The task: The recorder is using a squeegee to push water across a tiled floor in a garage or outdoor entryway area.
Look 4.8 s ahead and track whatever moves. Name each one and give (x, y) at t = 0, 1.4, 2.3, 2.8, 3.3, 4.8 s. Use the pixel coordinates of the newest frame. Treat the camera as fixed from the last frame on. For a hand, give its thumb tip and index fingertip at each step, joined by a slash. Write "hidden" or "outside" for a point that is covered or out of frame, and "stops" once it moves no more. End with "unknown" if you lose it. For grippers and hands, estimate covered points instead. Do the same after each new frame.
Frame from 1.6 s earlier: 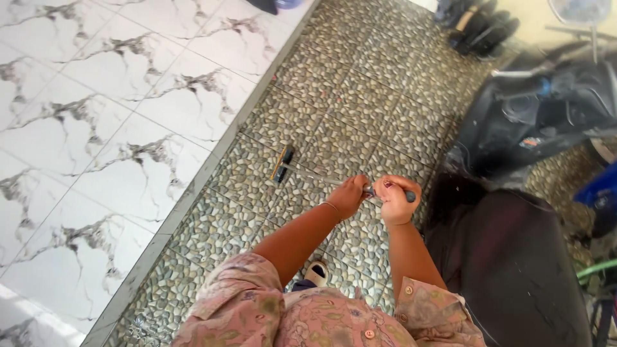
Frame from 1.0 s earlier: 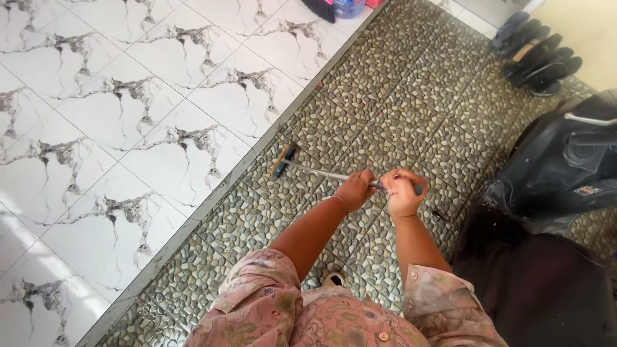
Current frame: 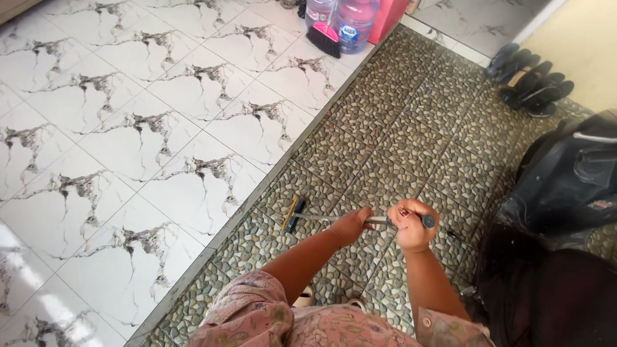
long-handled floor squeegee: (328, 218) (376, 223) (373, 236) (401, 265) (446, 301) (441, 301)
left hand: (369, 224)/(371, 217) (414, 241)/(415, 236) (388, 258)/(391, 253) (423, 286)/(418, 291) (463, 321)/(460, 321) (436, 331)/(443, 322)
right hand: (408, 212)/(407, 224) (487, 244)/(486, 252) (439, 283)/(439, 284) (496, 343)/(497, 337) outside outside

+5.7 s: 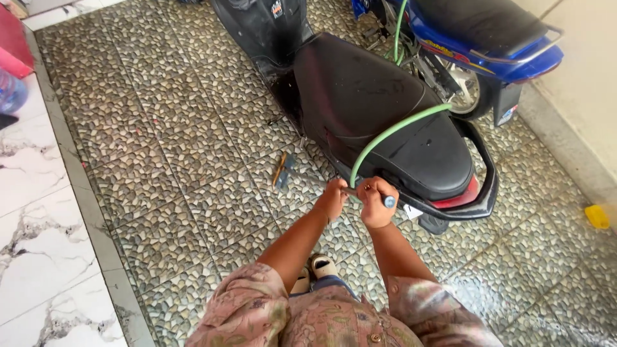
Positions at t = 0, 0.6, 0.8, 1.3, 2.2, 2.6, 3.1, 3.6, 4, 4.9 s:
long-handled floor squeegee: (316, 183) (328, 180) (334, 183) (346, 188) (373, 224) (397, 235) (329, 254) (338, 258) (250, 269) (213, 241)
left hand: (347, 192)/(345, 187) (352, 206)/(350, 198) (354, 208)/(356, 202) (362, 212)/(363, 205) (387, 230)/(386, 225) (424, 240)/(420, 237) (359, 245)/(356, 251) (369, 248)/(362, 242) (287, 256)/(281, 253) (258, 225)/(251, 220)
right hand: (371, 189)/(370, 197) (371, 214)/(367, 217) (368, 221)/(368, 226) (376, 223)/(380, 227) (432, 252)/(430, 256) (475, 256)/(475, 261) (401, 274)/(399, 277) (415, 274)/(421, 276) (317, 275)/(315, 275) (277, 203)/(276, 212)

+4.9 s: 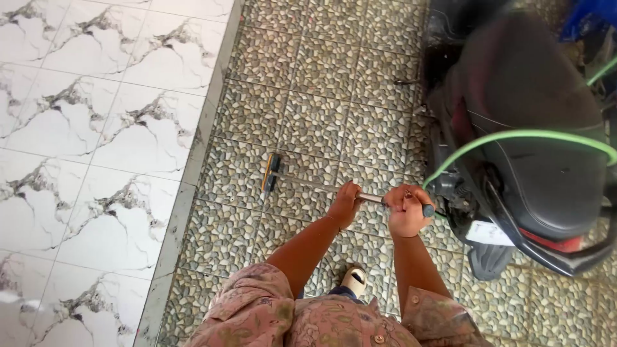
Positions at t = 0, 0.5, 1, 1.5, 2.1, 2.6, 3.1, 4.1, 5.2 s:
long-handled floor squeegee: (323, 187) (306, 179) (276, 185) (269, 189) (261, 216) (273, 226) (303, 212) (284, 270) (251, 309)
left hand: (360, 199)/(358, 191) (347, 185)/(342, 179) (315, 189)/(310, 189) (313, 190)/(308, 185) (305, 214)/(300, 210) (319, 215)/(313, 212) (338, 207)/(333, 199) (319, 258)/(313, 251) (307, 290)/(301, 281)
right hand: (408, 194)/(403, 201) (382, 167)/(385, 162) (335, 178)/(331, 179) (342, 180)/(338, 179) (330, 202)/(326, 205) (346, 202)/(341, 203) (367, 210)/(370, 220) (347, 270)/(349, 276) (326, 299)/(323, 300)

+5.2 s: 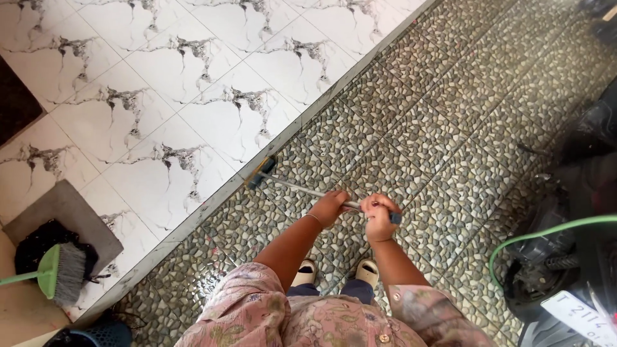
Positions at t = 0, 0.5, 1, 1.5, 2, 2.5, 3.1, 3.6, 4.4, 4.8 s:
long-handled floor squeegee: (308, 191) (308, 190) (313, 194) (350, 199) (355, 192) (363, 191) (393, 222) (401, 257) (447, 316) outside
left hand: (351, 213)/(350, 203) (337, 213)/(338, 204) (343, 210)/(343, 203) (374, 216)/(376, 208) (374, 216)/(375, 205) (379, 214)/(381, 206) (407, 238)/(409, 231) (416, 286)/(415, 282) (458, 343)/(464, 335) outside
right hand: (381, 209)/(379, 208) (363, 222)/(363, 227) (380, 215)/(378, 222) (414, 231)/(417, 235) (412, 230)/(412, 237) (420, 231)/(419, 233) (461, 263)/(462, 273) (456, 322)/(454, 320) outside outside

